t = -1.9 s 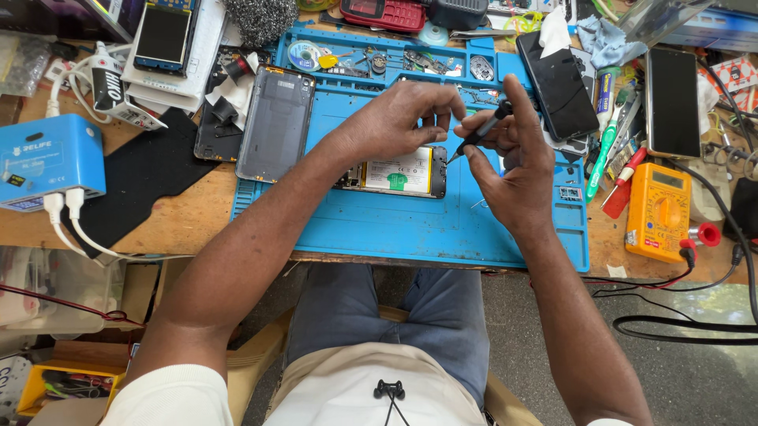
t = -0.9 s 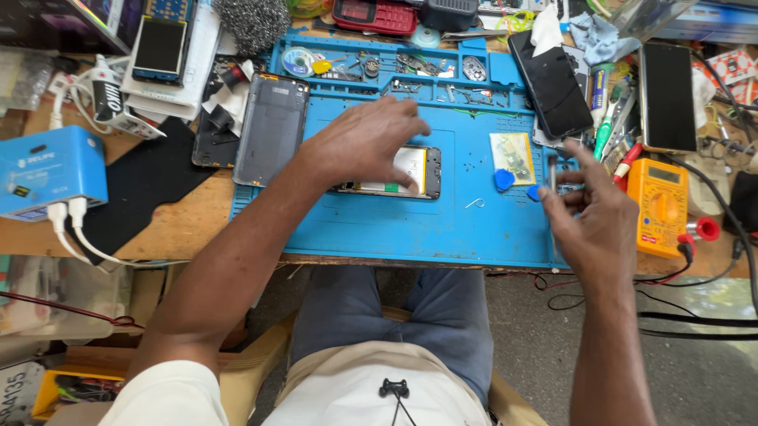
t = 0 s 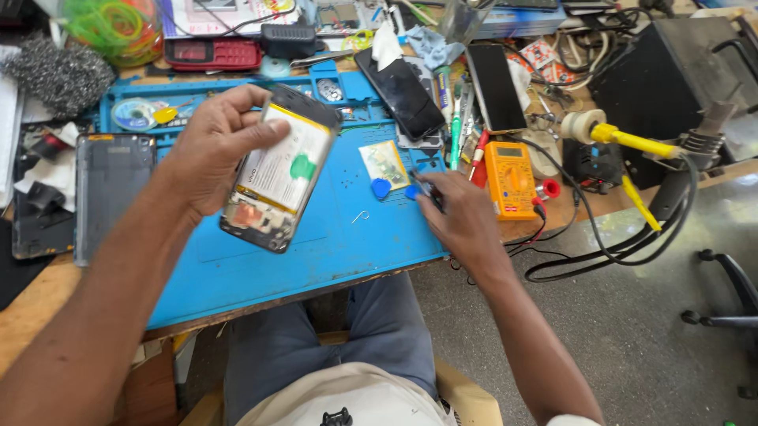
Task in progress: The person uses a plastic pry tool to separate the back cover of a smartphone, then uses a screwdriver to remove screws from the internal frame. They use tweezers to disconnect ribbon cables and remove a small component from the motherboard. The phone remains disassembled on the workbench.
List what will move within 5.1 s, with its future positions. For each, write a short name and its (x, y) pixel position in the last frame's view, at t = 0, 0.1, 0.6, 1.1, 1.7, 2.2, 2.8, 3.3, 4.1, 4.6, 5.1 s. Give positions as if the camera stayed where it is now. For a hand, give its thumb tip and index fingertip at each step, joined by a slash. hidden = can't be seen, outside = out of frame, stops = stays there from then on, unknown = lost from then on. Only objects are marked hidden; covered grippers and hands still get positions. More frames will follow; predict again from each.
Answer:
opened smartphone with white battery: (281, 168) (282, 154) (265, 142) (270, 147) (269, 147) (265, 146) (274, 155) (296, 165) (299, 183) (300, 186) (301, 189)
black and silver precision screwdriver: (429, 193) (418, 177) (405, 206) stops
long metal tweezers: hidden hidden hidden hidden (472, 72) (476, 79) (485, 103) (493, 123) (447, 127) (435, 132) (428, 146)
small black speaker cover piece: (307, 104) (289, 84) (233, 81) (239, 87) (234, 85) (230, 82) (234, 97) (264, 107) (285, 119) (288, 122) (293, 125)
left hand: (285, 125)/(286, 110) (268, 106)/(271, 86) (192, 103)/(230, 58) (197, 111)/(246, 70) (190, 108)/(245, 69) (190, 108)/(243, 68) (202, 111)/(266, 78) (241, 109)/(293, 86) (256, 111)/(323, 103) (258, 114)/(327, 105) (264, 113)/(332, 110)
right hand: (420, 198)/(424, 176) (422, 176)/(428, 157) (476, 124)/(478, 123) (485, 148)/(482, 141) (476, 108)/(468, 101) (475, 112)/(479, 109) (477, 130)/(498, 139) (486, 146)/(492, 133) (393, 123)/(403, 114) (382, 130)/(392, 121) (375, 139)/(385, 131)

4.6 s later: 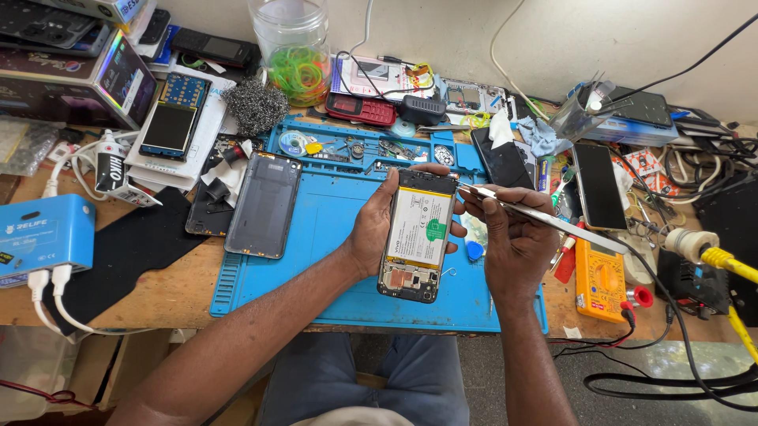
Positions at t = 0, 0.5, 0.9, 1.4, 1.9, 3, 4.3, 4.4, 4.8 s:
opened smartphone with white battery: (418, 235) (417, 238) (415, 239) (410, 212) (427, 200) (406, 174) (410, 177) stops
long metal tweezers: (542, 217) (532, 227) (536, 211) (514, 253) (542, 205) (496, 272) (501, 272) (502, 269) (503, 258)
small black speaker cover piece: (428, 182) (430, 185) (428, 185) (402, 160) (375, 193) (401, 227) (403, 231) stops
left hand: (389, 166)/(446, 170) (392, 166)/(449, 175) (394, 167)/(450, 176) (361, 155)/(422, 143) (326, 174)/(410, 153) (365, 149)/(426, 150) (374, 156)/(425, 154) (374, 156)/(427, 155) (377, 159)/(432, 160)
right hand: (490, 202)/(502, 197) (481, 209)/(492, 204) (490, 201)/(499, 195) (499, 213)/(507, 193) (492, 164)/(522, 134) (450, 245)/(453, 229) (448, 249)/(448, 235) (451, 249)/(449, 236) (462, 247)/(456, 235)

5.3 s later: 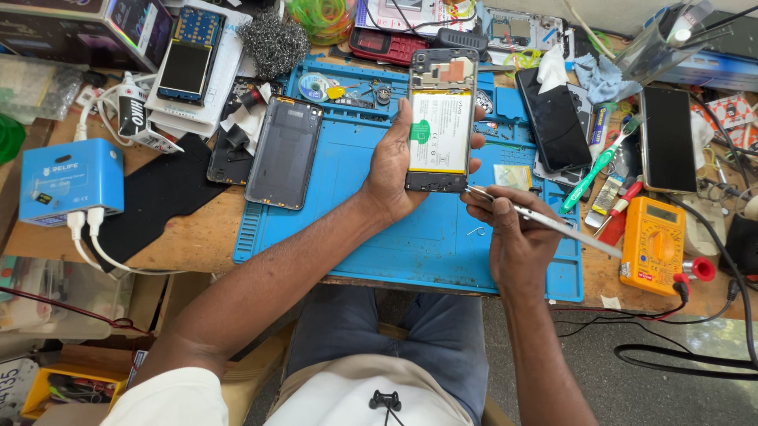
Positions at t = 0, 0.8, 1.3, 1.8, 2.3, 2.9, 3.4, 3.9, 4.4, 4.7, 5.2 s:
opened smartphone with white battery: (442, 121) (425, 110) (417, 153) (403, 220) (403, 238) (408, 239) (408, 237) (412, 242) stops
long metal tweezers: (544, 220) (542, 210) (544, 173) (536, 225) (496, 253) (503, 248) (459, 268) (515, 237) (465, 270) (507, 244) (511, 251)
small black speaker cover piece: (436, 182) (453, 174) (486, 157) (426, 165) (423, 183) (429, 187) (425, 183) (432, 188) stops
left hand: (397, 99)/(462, 96) (392, 120)/(440, 76) (321, 128)/(419, 103) (390, 197)/(421, 147) (387, 195)/(416, 162) (398, 203)/(422, 168) (392, 190)/(417, 168) (398, 195)/(428, 168) stops
right hand: (501, 200)/(493, 188) (520, 176)/(508, 157) (488, 166)/(512, 125) (527, 191)/(502, 162) (456, 224)/(455, 203) (458, 222)/(456, 205) (432, 228)/(432, 209) (464, 218)/(461, 198) (437, 229)/(437, 214) (460, 219)/(458, 200) (465, 222)/(461, 205)

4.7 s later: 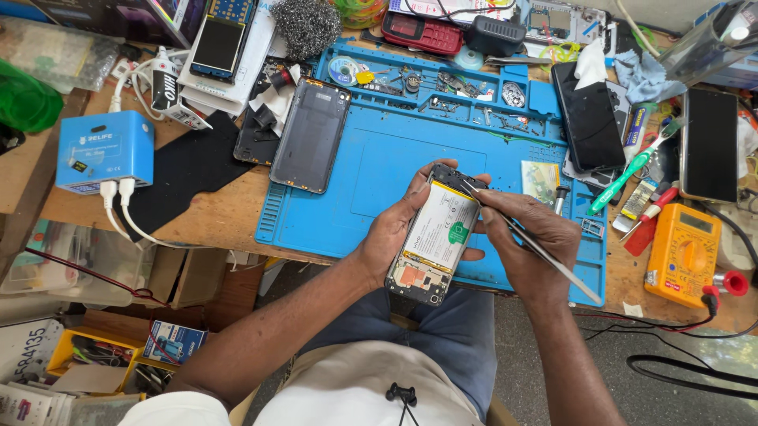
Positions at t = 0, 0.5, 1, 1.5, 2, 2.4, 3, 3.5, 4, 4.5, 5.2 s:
long metal tweezers: (532, 243) (535, 250) (546, 267) (550, 274) (558, 270) (500, 280) (523, 254) (516, 253) (508, 255) (476, 264) (521, 250)
left hand: (422, 185)/(453, 162) (419, 185)/(453, 160) (418, 188)/(454, 162) (415, 187)/(454, 162) (417, 186)/(456, 164) (408, 176)/(447, 163) (412, 177)/(458, 164) (418, 181)/(464, 165) (424, 185)/(460, 166) (421, 184)/(455, 164) (417, 179)/(459, 164)
right hand: (484, 213)/(484, 195) (489, 217)/(486, 199) (500, 227)/(498, 210) (502, 232)/(500, 216) (503, 229)/(503, 212) (469, 228)/(475, 217) (477, 218)/(477, 202) (470, 216)/(469, 199) (469, 212)/(469, 195) (446, 218)/(450, 204) (479, 214)/(483, 197)

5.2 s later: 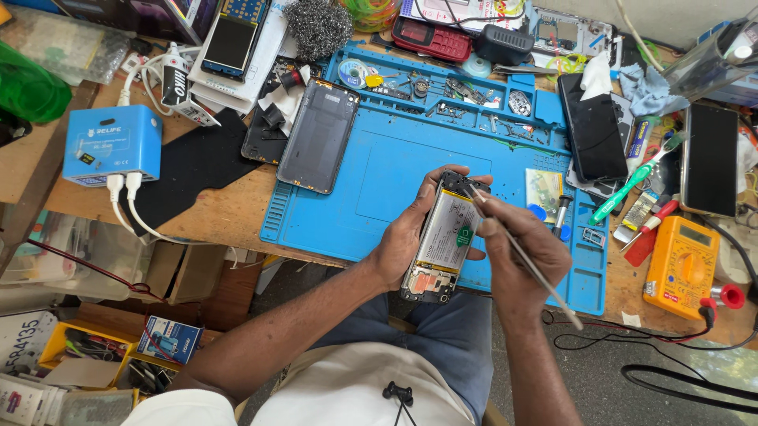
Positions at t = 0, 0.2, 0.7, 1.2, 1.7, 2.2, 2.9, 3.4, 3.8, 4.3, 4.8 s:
opened smartphone with white battery: (443, 237) (442, 237) (425, 209) (427, 210) (435, 217) (438, 215) (430, 217) (446, 214) (448, 211) (446, 211) (442, 207)
long metal tweezers: (525, 257) (523, 257) (491, 268) (450, 273) (428, 289) (425, 289) (485, 314) (590, 191) (591, 213) stops
small black speaker cover piece: (464, 185) (464, 184) (409, 177) (398, 190) (399, 195) (398, 197) (400, 190) (448, 156) (472, 161) (514, 125) (517, 158)
left hand: (423, 182)/(465, 170) (428, 189)/(464, 167) (384, 166)/(418, 151) (379, 182)/(408, 165) (387, 183)/(404, 169) (389, 183)/(402, 170) (389, 177)/(403, 168) (433, 120)/(471, 145) (463, 108)/(496, 155) (444, 103)/(492, 158) (466, 95)/(500, 148)
right hand: (483, 219)/(488, 203) (482, 217)/(486, 199) (443, 222)/(444, 205) (411, 238)/(409, 218) (400, 243)/(402, 224) (403, 246)/(403, 228) (440, 255)/(450, 233) (572, 206)/(597, 229) (465, 178)/(469, 149) (529, 125)/(520, 123) (517, 166)/(515, 154)

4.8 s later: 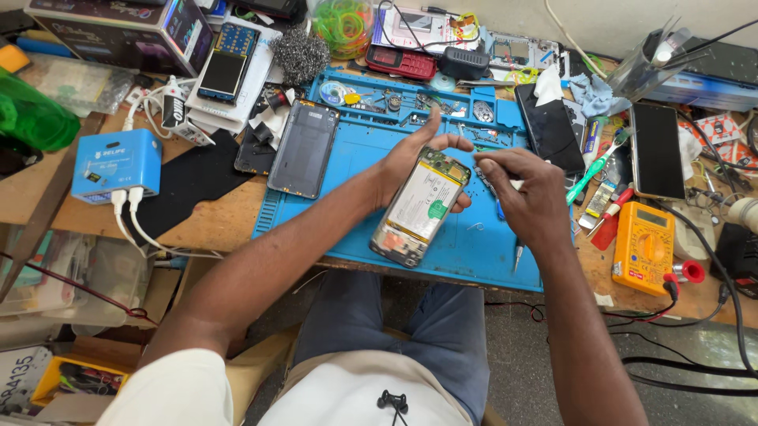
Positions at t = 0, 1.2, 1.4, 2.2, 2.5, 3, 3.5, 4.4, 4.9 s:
opened smartphone with white battery: (420, 207) (397, 208) (401, 212) (401, 212) (401, 212) (398, 224) stops
long metal tweezers: (554, 203) (554, 203) (554, 203) (554, 200) (554, 210) (613, 245) (524, 239) (522, 228) (515, 226)
small black speaker cover piece: (484, 160) (489, 181) stops
left hand: (434, 107)/(470, 153) (390, 235)/(414, 175) (401, 218)/(423, 189) (413, 218)/(435, 179) (406, 246)/(425, 188) (427, 224)/(435, 212) (435, 222)/(439, 216) stops
right hand: (485, 167)/(483, 157) (488, 219)/(491, 199) (500, 223)/(506, 202) (556, 225)/(561, 213) (550, 251)/(566, 233) (556, 236)/(573, 216) (478, 231)/(482, 220) (486, 227)/(488, 219) (483, 224)/(488, 213)

